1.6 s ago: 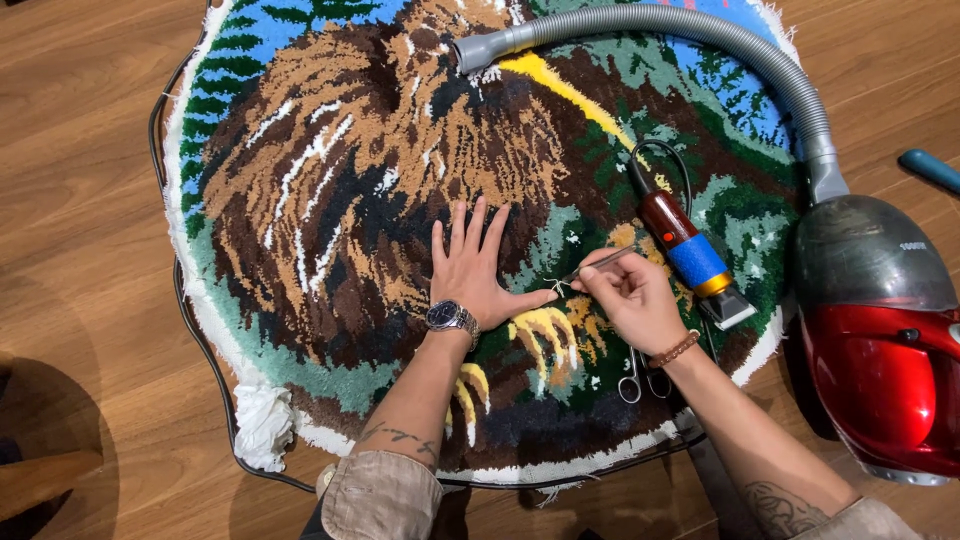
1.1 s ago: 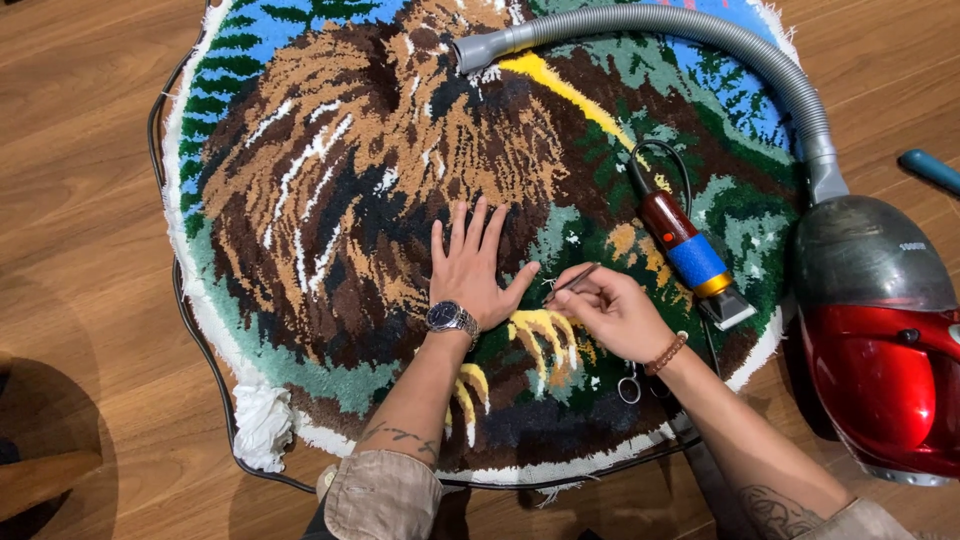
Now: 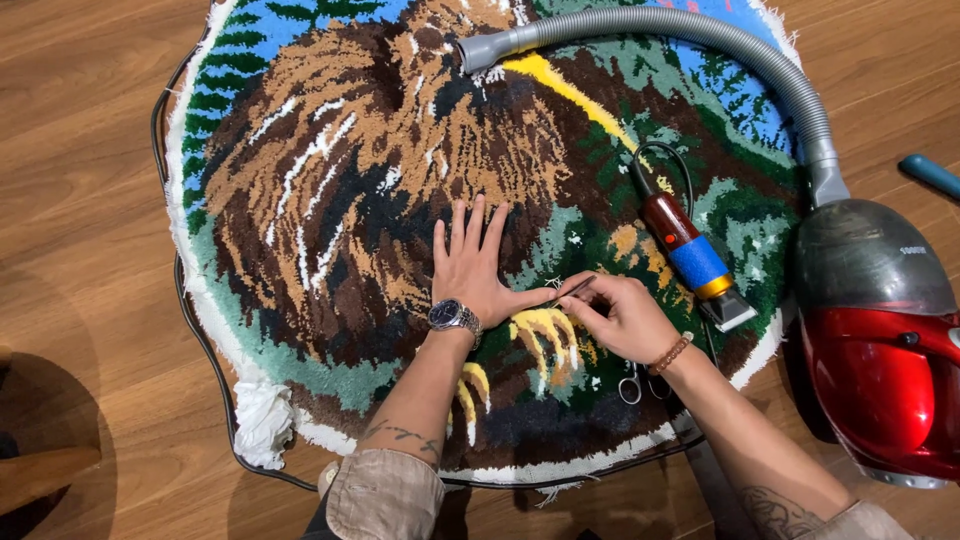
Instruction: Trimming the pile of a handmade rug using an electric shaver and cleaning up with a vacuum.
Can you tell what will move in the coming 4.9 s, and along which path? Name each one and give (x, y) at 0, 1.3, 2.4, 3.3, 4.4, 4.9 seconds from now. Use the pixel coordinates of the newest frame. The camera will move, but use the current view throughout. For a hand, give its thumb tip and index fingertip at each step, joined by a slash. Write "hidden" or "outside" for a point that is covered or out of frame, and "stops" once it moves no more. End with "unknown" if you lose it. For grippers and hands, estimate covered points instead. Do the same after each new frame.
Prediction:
metal tweezers: (573, 289) (579, 282) (619, 262) (629, 297) (638, 305) (638, 306)
left hand: (557, 294)/(505, 200) (555, 293)/(505, 201) (560, 295)/(509, 201) (557, 386)/(556, 302) (568, 428)/(579, 353) (580, 457)/(580, 359)
right hand: (569, 300)/(557, 289) (571, 287)/(562, 281) (608, 271)/(603, 261) (610, 302)/(609, 298) (621, 306)/(618, 305) (622, 307)/(618, 306)

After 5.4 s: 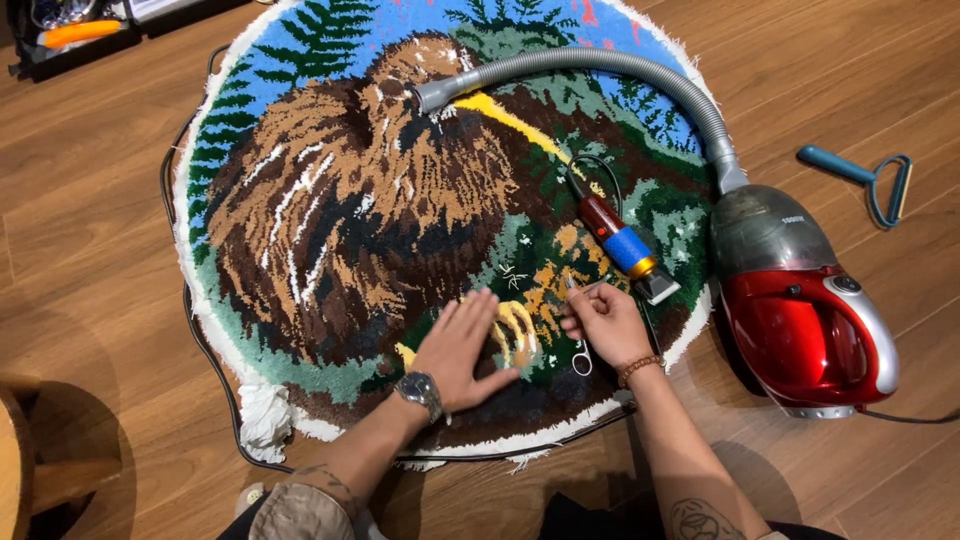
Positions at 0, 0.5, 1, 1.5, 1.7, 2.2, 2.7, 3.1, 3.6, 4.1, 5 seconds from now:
red and grey vacuum cleaner with hose: (792, 295) (792, 295) (792, 295) (762, 248) (748, 219) (676, 247) (675, 285) (688, 286) stops
left hand: (521, 375)/(499, 301) (470, 281)/(460, 288) (423, 163)/(404, 143) (437, 107)/(415, 93) (455, 130)/(439, 125) (479, 216)/(472, 218) (451, 285)/(441, 272) (450, 261)/(438, 242) (455, 289)/(452, 272) (443, 288)/(442, 274) (461, 270)/(458, 256)
right hand: (571, 294)/(573, 304) (580, 282)/(593, 296) (761, 227)/(793, 212) (802, 257)/(826, 258) (787, 222)/(794, 225) (717, 234)/(720, 229) (690, 265)/(713, 250) (709, 276)/(727, 255) (711, 271)/(729, 250) (705, 273)/(726, 251) (715, 272)/(733, 256)

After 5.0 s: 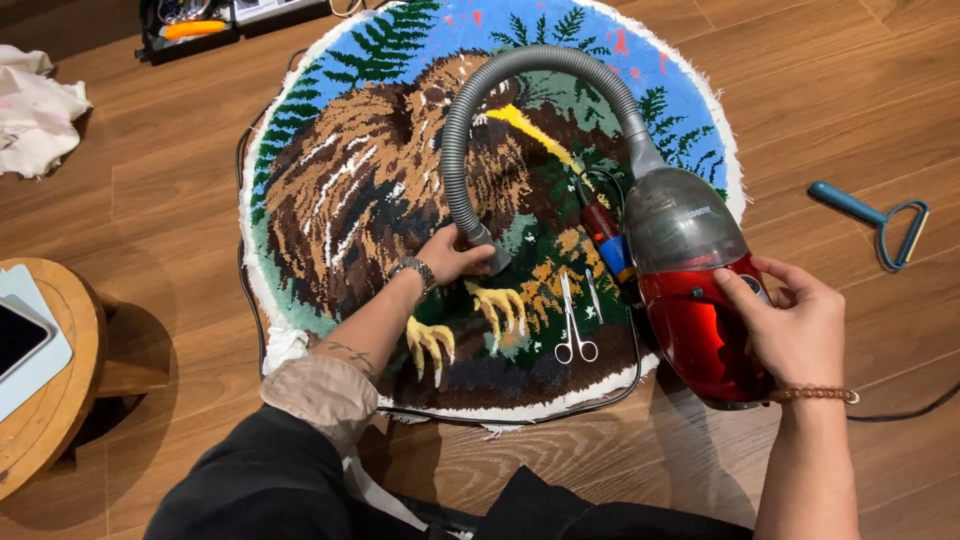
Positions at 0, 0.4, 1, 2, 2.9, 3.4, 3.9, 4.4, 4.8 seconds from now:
red and grey vacuum cleaner with hose: (696, 283) (692, 285) (698, 282) (696, 282) (746, 294) (764, 318) (767, 299) stops
silver scissors: (571, 322) (571, 322) (571, 322) (571, 322) (571, 322) (571, 322) (571, 322) (571, 322) (565, 300)
left hand: (490, 257)/(489, 246) (495, 304)/(499, 292) (504, 273)/(504, 263) (480, 320)/(483, 308) (469, 252)/(461, 220) (539, 371)/(510, 278) (517, 352)/(480, 269) (527, 360)/(495, 274) (533, 365)/(504, 277)
right hand: (726, 278)/(749, 267) (730, 270)/(742, 270) (744, 266)/(749, 271) (743, 266)/(747, 270) (792, 279)/(812, 286) (793, 305)/(821, 313) (817, 301)/(856, 307) (563, 334)/(591, 326) (564, 324)/(578, 324)

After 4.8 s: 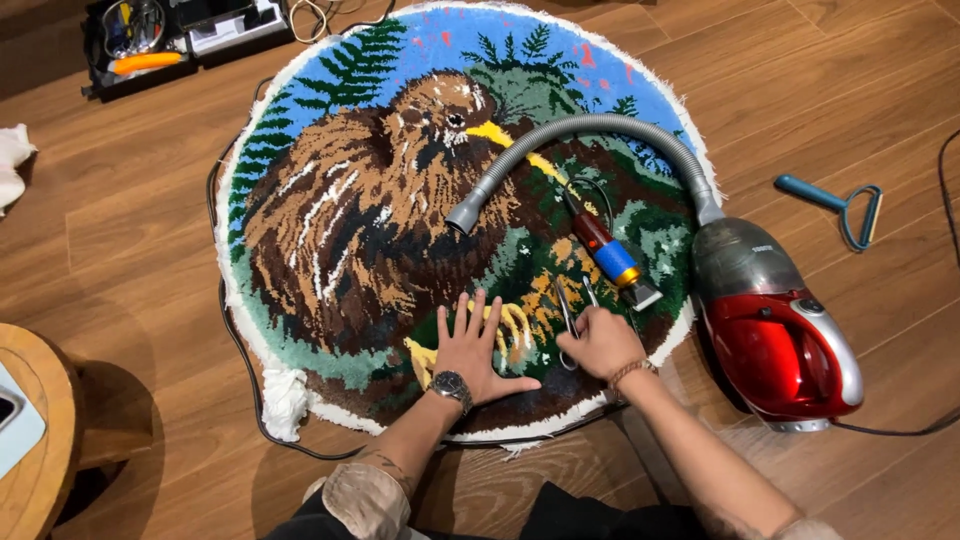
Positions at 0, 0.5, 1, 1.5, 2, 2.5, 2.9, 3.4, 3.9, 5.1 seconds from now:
red and grey vacuum cleaner with hose: (768, 312) (768, 312) (768, 312) (768, 312) (768, 312) (768, 312) (768, 312) (768, 312) (772, 297) (735, 274)
silver scissors: (567, 318) (476, 254) (476, 254) (476, 254) (476, 254) (476, 254) (476, 254) (476, 254) (391, 270) (376, 286)
metal tweezers: (590, 293) (592, 287) (578, 311) (561, 355) (549, 296) (549, 288) (653, 244) hidden hidden (844, 291)
left hand: (538, 386)/(499, 297) (538, 388)/(498, 299) (511, 399)/(477, 304) (504, 376)/(468, 284) (486, 349)/(445, 271) (491, 344)/(449, 272) (472, 272)/(441, 245) (485, 247)/(454, 215) (404, 283)/(377, 257) (448, 279)/(452, 258)
right hand: (565, 339)/(578, 337) (575, 314)/(583, 292) (580, 331)/(572, 317) (554, 361)/(556, 352) (539, 315)/(536, 309) (538, 306)/(539, 306) (640, 250)/(643, 249) (859, 286)/(886, 337) (817, 272)/(817, 331) (795, 259)/(799, 317)

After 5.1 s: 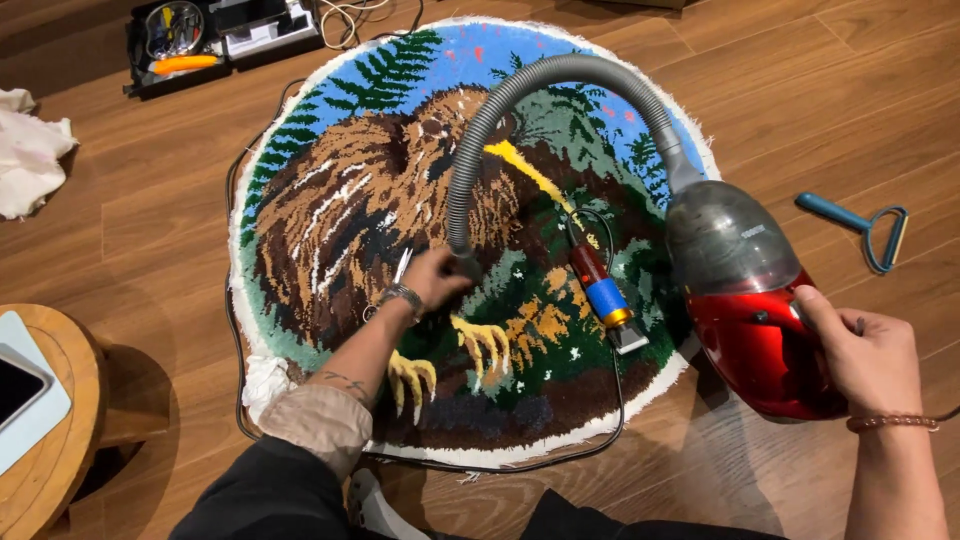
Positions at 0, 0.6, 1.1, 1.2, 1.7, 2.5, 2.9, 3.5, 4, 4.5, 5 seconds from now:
red and grey vacuum cleaner with hose: (750, 300) (745, 311) (734, 312) (738, 312) (743, 318) stops
electric shaver with blue tape: (602, 291) (602, 291) (602, 291) (602, 291) (602, 291) (602, 291) (602, 291) (602, 274) (573, 266) (532, 267) (513, 265)
metal tweezers: (859, 326) (849, 327) (837, 325) (842, 326) (841, 327) (839, 328) (650, 317) (445, 306) (434, 318) (436, 311) (435, 310)
left hand: (464, 285)/(470, 265) (487, 298)/(488, 276) (486, 321)/(487, 302) (467, 294)/(470, 272) (492, 355)/(498, 338) (468, 288)/(469, 267) (495, 303)/(496, 290) (469, 313)/(463, 335) (456, 323)/(444, 351) stops
right hand: (812, 291)/(813, 349) (811, 291)/(808, 358) (803, 291)/(798, 353) (807, 293)/(801, 355) (807, 296)/(805, 359) (807, 301)/(807, 352) (805, 297)/(799, 287) (589, 285)/(616, 259) (548, 244)/(567, 268) (525, 243)/(532, 270) (498, 278)/(513, 258)

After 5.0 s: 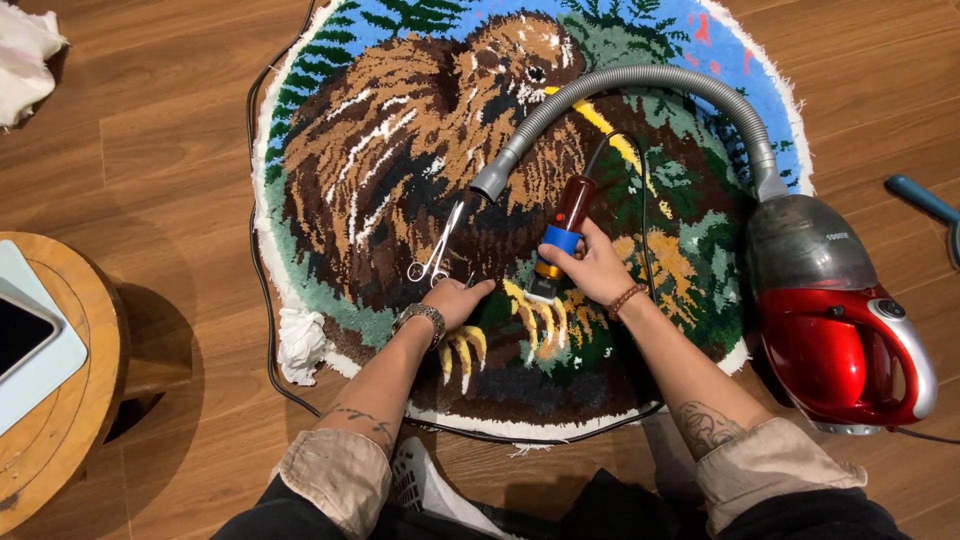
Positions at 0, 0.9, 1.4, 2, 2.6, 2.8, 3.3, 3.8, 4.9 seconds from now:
electric shaver with blue tape: (561, 237) (545, 246) (544, 254) (545, 260) (555, 249) (548, 251) (549, 259) (548, 247) (552, 258)
right hand: (542, 250)/(557, 229) (530, 263)/(536, 242) (532, 273)/(533, 246) (535, 280)/(532, 246) (544, 271)/(543, 236) (535, 271)/(536, 237) (539, 273)/(536, 239) (534, 262)/(535, 234) (536, 274)/(537, 245)

